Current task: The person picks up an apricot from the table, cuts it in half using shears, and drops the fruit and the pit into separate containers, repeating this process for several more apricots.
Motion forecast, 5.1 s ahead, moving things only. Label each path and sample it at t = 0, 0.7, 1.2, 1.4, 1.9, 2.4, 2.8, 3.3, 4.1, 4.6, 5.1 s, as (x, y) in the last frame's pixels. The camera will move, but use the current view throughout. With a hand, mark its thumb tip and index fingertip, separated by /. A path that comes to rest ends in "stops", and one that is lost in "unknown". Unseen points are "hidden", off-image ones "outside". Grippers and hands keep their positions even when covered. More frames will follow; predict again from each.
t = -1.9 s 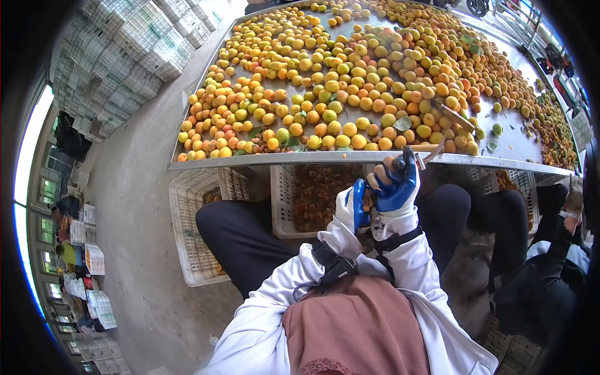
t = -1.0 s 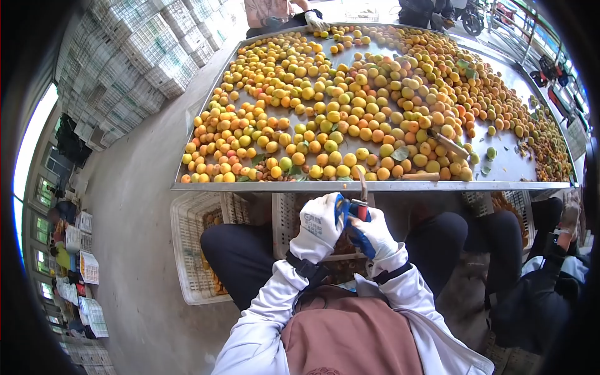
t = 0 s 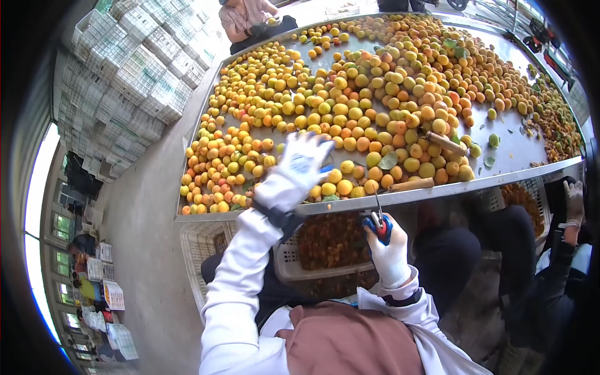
curved-blade fruit shears: (380, 218) (382, 222) (363, 225) (358, 228) (358, 227) (358, 226) (358, 227) (377, 219) (340, 225) (404, 214) (395, 236)
red-blushed apricot: hidden hidden (336, 190) (330, 200) (342, 214) (346, 211) (347, 211) (326, 208) (320, 220) (349, 236) (357, 243)
left hand: (328, 169)/(328, 142) (356, 162)/(367, 139) (336, 201)/(339, 175) (329, 209)/(329, 176) (342, 225)/(333, 187) (341, 209)/(349, 204) (352, 212)/(354, 208) (333, 212)/(332, 198) (313, 216)/(327, 209) (340, 220)/(358, 231) (352, 225)/(365, 231)
right hand: (365, 228)/(370, 221) (370, 231)/(373, 227) (354, 239)/(355, 233) (350, 243)/(351, 236) (352, 237)/(345, 234) (350, 237)/(344, 234) (346, 237)/(343, 231) (362, 229)/(356, 225) (334, 239)/(340, 225) (398, 207)/(382, 219) (380, 225)/(372, 220)

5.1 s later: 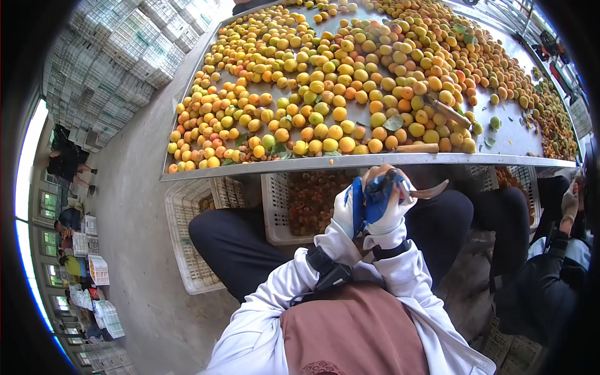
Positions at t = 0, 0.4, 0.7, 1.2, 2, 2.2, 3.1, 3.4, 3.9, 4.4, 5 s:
curved-blade fruit shears: (407, 192) (396, 173) (371, 175) (394, 176) (444, 180) (441, 180) (353, 190) (353, 190) (353, 189) (379, 181) (373, 178)
red-blushed apricot: (364, 199) (348, 194) (336, 177) hidden hidden hidden hidden hidden hidden hidden hidden
orange apricot: hidden hidden hidden hidden hidden hidden (337, 166) (339, 162) (345, 173) (330, 170) (339, 185)
left hand: (358, 181)/(370, 188) (335, 170)/(353, 183) (324, 164)/(340, 171) (179, 182)/(166, 180) (407, 111)/(396, 90) (402, 111)/(387, 91) (337, 176)/(339, 151) (330, 161)/(345, 153) (335, 166)/(348, 170) (336, 174)/(337, 168) (353, 194)/(345, 180)
right hand: (393, 178)/(382, 173) (390, 165)/(379, 185) (357, 173)/(356, 176) (375, 180)/(377, 181) (430, 175)/(423, 175) (427, 175)/(420, 174) (343, 202)/(342, 197) (340, 200)/(338, 191) (344, 197)/(339, 194) (362, 185)/(354, 187) (355, 189)/(351, 181)

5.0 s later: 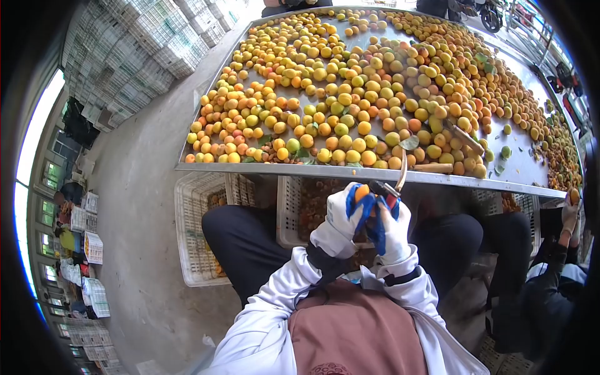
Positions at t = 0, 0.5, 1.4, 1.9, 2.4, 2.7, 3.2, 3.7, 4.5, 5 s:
curved-blade fruit shears: (394, 191) (377, 204) (375, 191) (408, 192) (444, 195) (450, 194) (398, 198) (380, 202) stops
orange apricot: (362, 194) (353, 199) (331, 205) hidden hidden hidden hidden hidden hidden hidden
yellow-orange apricot: hidden hidden hidden hidden hidden hidden (401, 166) (371, 176) (376, 184) (372, 183)
left hand: (375, 204)/(368, 190) (343, 183)/(360, 184) (323, 186)/(330, 198) (193, 180)/(175, 167) (417, 126)/(409, 110) (415, 132)/(413, 118) (400, 180)/(406, 154) (365, 176)/(375, 163) (376, 185)/(381, 178) (372, 183)/(378, 173)
right hand: (377, 199)/(373, 192) (358, 209)/(363, 192) (357, 201)/(356, 197) (395, 198)/(398, 194) (429, 199)/(429, 195) (438, 196)/(435, 194) (390, 206)/(390, 198) (372, 213)/(372, 210) (372, 207)/(366, 202) (367, 208)/(361, 208)

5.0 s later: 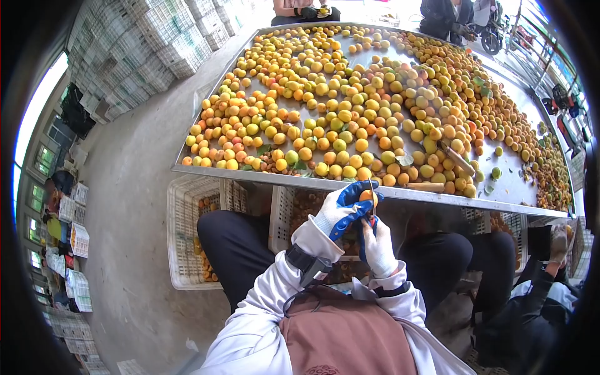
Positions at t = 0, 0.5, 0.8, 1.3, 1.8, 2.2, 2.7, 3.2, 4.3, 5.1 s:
curved-blade fruit shears: (373, 215) (373, 214) (374, 211) (391, 206) (381, 215) (416, 207) (439, 222) (438, 222) (415, 208) (353, 211)
yellow-orange apricot: (368, 198) (368, 196) (369, 194) (370, 218) (362, 209) (349, 218) (381, 235) (385, 235) (356, 218) (294, 189)
left hand: (369, 198)/(374, 189) (373, 194)/(376, 195) (366, 191)/(374, 192) (375, 224)/(377, 207) (352, 191)/(371, 198) (339, 193)/(361, 200) (376, 212)/(383, 225) (380, 214)/(386, 224) (350, 191)/(363, 204) (290, 173)/(301, 180)
right hand: (362, 222)/(355, 222) (364, 221)/(355, 219) (369, 219)/(360, 225) (380, 214)/(372, 209) (366, 221)/(375, 208) (404, 207)/(395, 208) (434, 209)/(421, 213) (433, 212)/(422, 214) (407, 200)/(397, 214) (340, 214)/(345, 215)

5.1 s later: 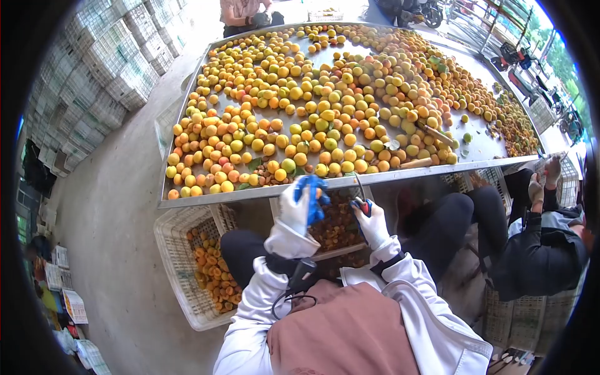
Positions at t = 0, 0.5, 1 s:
curved-blade fruit shears: (364, 201) (393, 186) (448, 166)
left hand: (311, 180)/(320, 184) (196, 219)/(186, 211) (353, 146)/(349, 132)
right hand: (354, 206)/(357, 207) (383, 192)/(383, 190) (441, 169)/(434, 163)

